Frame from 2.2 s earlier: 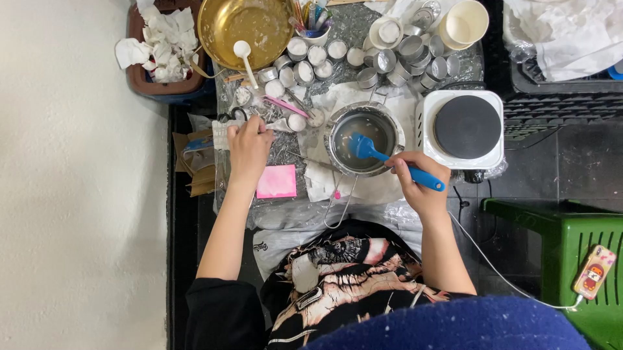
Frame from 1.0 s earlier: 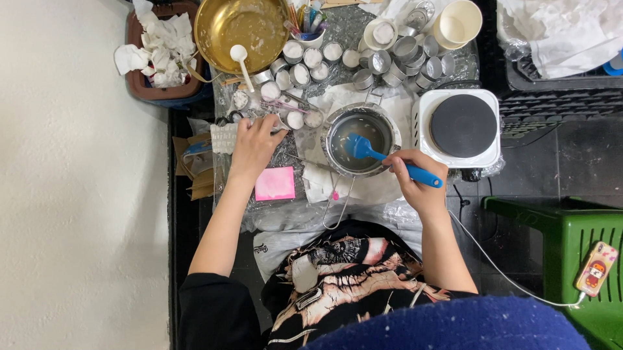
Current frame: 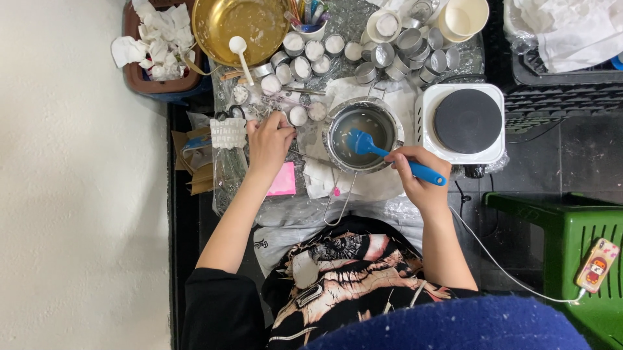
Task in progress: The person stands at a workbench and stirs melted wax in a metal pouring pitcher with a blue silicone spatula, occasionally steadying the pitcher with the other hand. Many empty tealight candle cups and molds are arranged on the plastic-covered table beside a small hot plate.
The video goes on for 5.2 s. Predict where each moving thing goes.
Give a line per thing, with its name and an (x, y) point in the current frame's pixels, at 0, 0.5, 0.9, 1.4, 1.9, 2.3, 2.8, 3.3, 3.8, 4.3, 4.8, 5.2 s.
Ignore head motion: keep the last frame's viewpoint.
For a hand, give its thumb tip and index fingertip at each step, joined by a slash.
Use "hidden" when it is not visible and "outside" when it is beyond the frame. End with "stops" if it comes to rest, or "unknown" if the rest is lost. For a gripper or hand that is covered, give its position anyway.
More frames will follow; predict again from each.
left hand: (294, 136)/(293, 134) (308, 119)/(305, 115) (344, 138)/(343, 133) (350, 142)/(336, 140) (286, 142)/(283, 134) (293, 141)/(291, 134) (293, 139)/(292, 137) (291, 146)/(296, 138) (294, 144)/(291, 142) (297, 145)/(292, 143) (335, 127)/(334, 122) (356, 138)/(357, 131)

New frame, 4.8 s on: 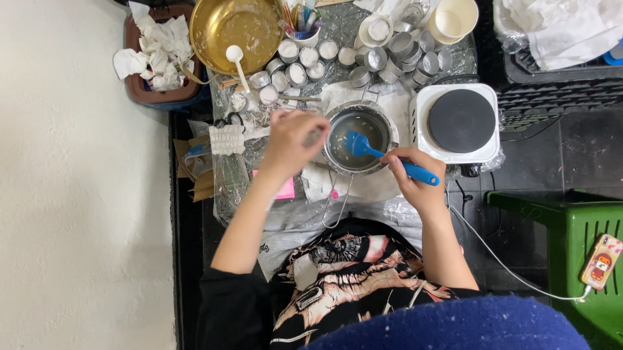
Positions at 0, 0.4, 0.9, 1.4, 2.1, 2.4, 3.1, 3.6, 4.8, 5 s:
left hand: (328, 129)/(327, 124) (349, 139)/(350, 132) (340, 143)/(337, 140) (348, 146)/(356, 134) (342, 143)/(345, 137) (346, 144)/(347, 141) (346, 149)/(348, 140) (338, 143)/(332, 125) (366, 176)/(314, 113) (367, 176)/(314, 111)
right hand: (389, 155)/(389, 154) (389, 156)/(390, 155) (381, 148)/(379, 150) (388, 146)/(383, 148) (397, 146)/(391, 147) (403, 141)/(396, 144) (399, 140)/(394, 138) (380, 149)/(380, 144) (400, 144)/(392, 136) (381, 148)/(378, 138)

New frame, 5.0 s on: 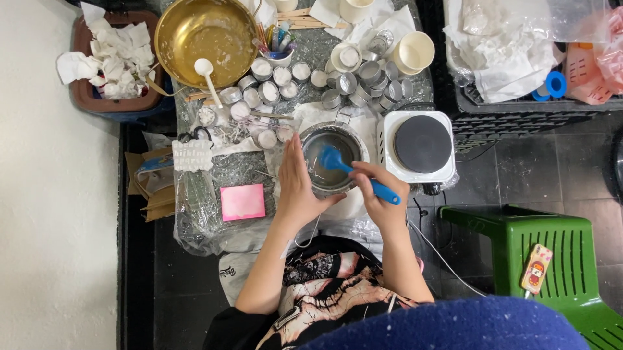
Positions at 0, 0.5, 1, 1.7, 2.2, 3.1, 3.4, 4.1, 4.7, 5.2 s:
blue silicone spatula: (357, 174) (372, 181) (354, 178) (355, 179) (364, 186) (353, 177) (354, 177) (357, 178) (355, 185) (361, 186)
left hand: (344, 198)/(295, 136) (328, 205)/(288, 133) (299, 190)/(285, 161) (311, 174)/(312, 176) (323, 168)/(321, 167) (318, 171)/(307, 181) (314, 166)/(315, 161) (320, 177)/(314, 162) (228, 185)/(230, 174) (258, 216)/(237, 187)
right hand: (359, 173)/(357, 163) (380, 171)/(378, 164) (355, 179)/(355, 171) (355, 181)/(357, 171) (369, 177)/(367, 172) (351, 179)/(353, 175) (351, 180)/(352, 175) (357, 177)/(355, 171) (355, 182)/(355, 176) (366, 179)/(365, 173)

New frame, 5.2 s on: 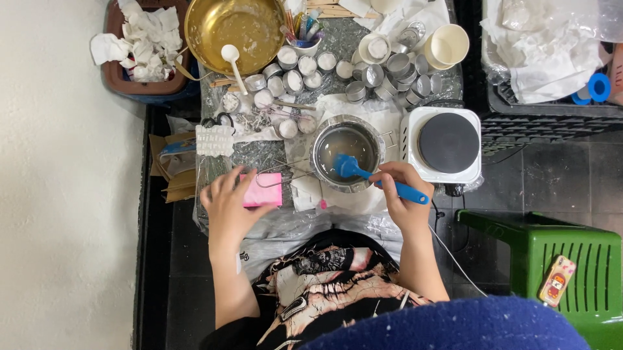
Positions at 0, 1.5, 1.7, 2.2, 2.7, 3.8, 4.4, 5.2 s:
pink rectangular silicone mold: (261, 190) (246, 179) (246, 178) (244, 181) (250, 181) (243, 178) stops
left hand: (271, 202)/(252, 173) (273, 186)/(276, 177) (277, 189)/(279, 179) (276, 184)/(273, 180) (255, 157)/(253, 154) (262, 187)/(258, 180) (269, 180)/(266, 176) (269, 180)/(258, 182)

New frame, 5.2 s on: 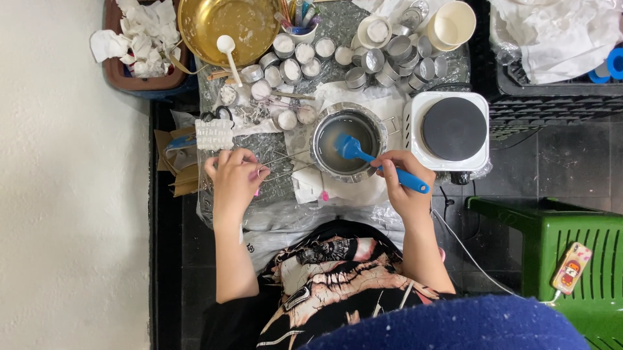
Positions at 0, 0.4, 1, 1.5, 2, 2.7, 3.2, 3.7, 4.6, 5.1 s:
blue silicone spatula: (379, 163) (379, 163) (378, 164) (379, 165) (372, 170) (371, 174) (386, 162) (370, 165) (386, 153) (388, 152)
metal pouring pitcher with wire handle: (348, 141) (348, 141) (348, 141) (348, 141) (348, 141) (348, 141) (348, 141) (348, 141) (369, 126) (359, 127)
left hand: (270, 175)/(259, 177) (266, 176)/(262, 174) (265, 173)/(260, 172) (259, 140)/(255, 141) (328, 152)/(329, 148) (334, 153)/(330, 126) (326, 162)/(318, 129) (294, 189)/(286, 167) (322, 174)/(313, 146) (334, 179)/(330, 167)
right hand: (385, 158)/(382, 157) (385, 158)/(382, 157) (385, 159)/(382, 157) (384, 160)/(382, 159) (376, 166)/(373, 164) (369, 168)/(366, 168) (392, 154)/(384, 154) (367, 156)/(363, 153) (387, 146)/(384, 142) (391, 139)/(385, 138)

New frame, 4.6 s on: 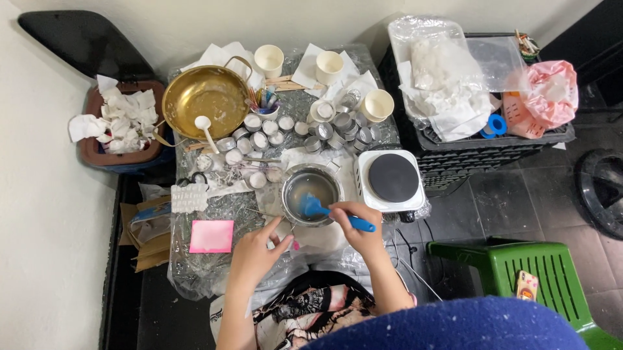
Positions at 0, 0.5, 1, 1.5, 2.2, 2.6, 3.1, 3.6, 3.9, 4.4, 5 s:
metal pouring pitcher with wire handle: (312, 194) (307, 196) (312, 202) (309, 202) (313, 208) stops
left hand: (290, 239)/(281, 216) (302, 242)/(297, 232) (272, 229)/(294, 225) (270, 225)/(293, 225) (276, 229)/(299, 229) stops
right hand: (336, 208)/(334, 206) (339, 203)/(334, 202) (327, 220)/(327, 211) (326, 214)/(326, 204) (331, 219)/(330, 216) (334, 219)/(332, 214) (331, 215)/(331, 209) (333, 218)/(334, 209) (336, 212)/(335, 206) (327, 216)/(329, 209) (330, 214)/(329, 211)

